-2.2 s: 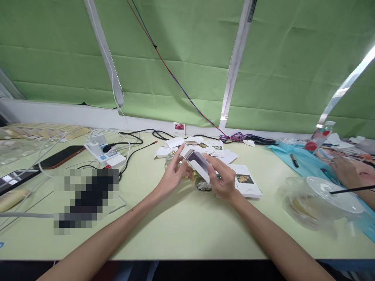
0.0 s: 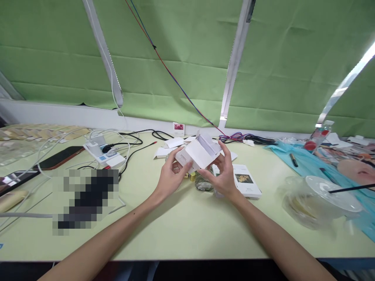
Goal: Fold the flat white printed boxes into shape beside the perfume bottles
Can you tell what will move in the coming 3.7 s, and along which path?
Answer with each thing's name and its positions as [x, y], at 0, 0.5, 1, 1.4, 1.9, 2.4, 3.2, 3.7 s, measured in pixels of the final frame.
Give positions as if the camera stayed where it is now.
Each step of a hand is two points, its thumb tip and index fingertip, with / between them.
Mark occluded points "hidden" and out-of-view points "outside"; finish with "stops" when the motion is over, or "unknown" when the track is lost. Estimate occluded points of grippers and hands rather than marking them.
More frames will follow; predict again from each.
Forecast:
white box with pink flower print: [199, 153] [203, 154] [229, 146] [243, 165] [244, 171] [243, 170] [241, 168] [240, 167]
left hand: [192, 161]/[185, 149] [193, 163]/[188, 155] [193, 166]/[192, 160] [195, 168]/[195, 165] [195, 171]/[196, 166] [197, 172]/[198, 168] [201, 180]/[202, 174] [204, 187]/[206, 183]
right hand: [199, 169]/[217, 141] [207, 158]/[223, 139] [233, 141]/[238, 138] [246, 155]/[246, 151] [235, 163]/[247, 154] unknown

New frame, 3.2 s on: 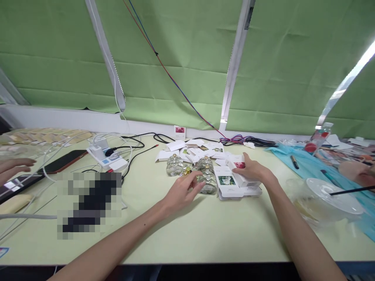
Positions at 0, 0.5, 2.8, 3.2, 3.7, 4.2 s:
white box with yellow flower print: [203, 148] [203, 148] hidden [203, 143] [200, 150] [198, 156]
left hand: [203, 182]/[203, 177] [206, 190]/[208, 186] [204, 192]/[208, 189] [202, 186]/[203, 188] [186, 162]/[189, 169] [187, 162]/[188, 170]

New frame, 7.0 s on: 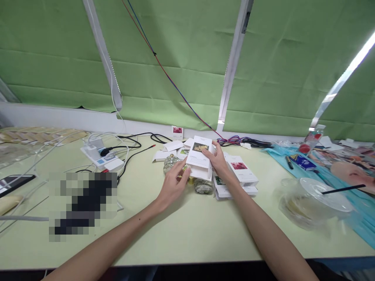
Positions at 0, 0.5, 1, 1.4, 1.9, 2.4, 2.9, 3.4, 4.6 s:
white box with yellow flower print: [200, 156] [201, 156] [202, 155] [197, 151] [194, 151] [189, 152] stops
left hand: [190, 167]/[192, 157] [191, 169]/[192, 156] [191, 170]/[191, 155] [187, 168]/[186, 152] [189, 167]/[187, 154] [186, 161]/[183, 153] [184, 160]/[182, 153] [183, 160]/[183, 153] [188, 164]/[185, 154]
right hand: [201, 150]/[208, 142] [203, 150]/[209, 141] [203, 149]/[209, 140] [198, 144]/[200, 134] [192, 145]/[192, 138] [193, 150]/[194, 137] [193, 153]/[192, 138] [195, 162]/[191, 139] [197, 164]/[187, 142]

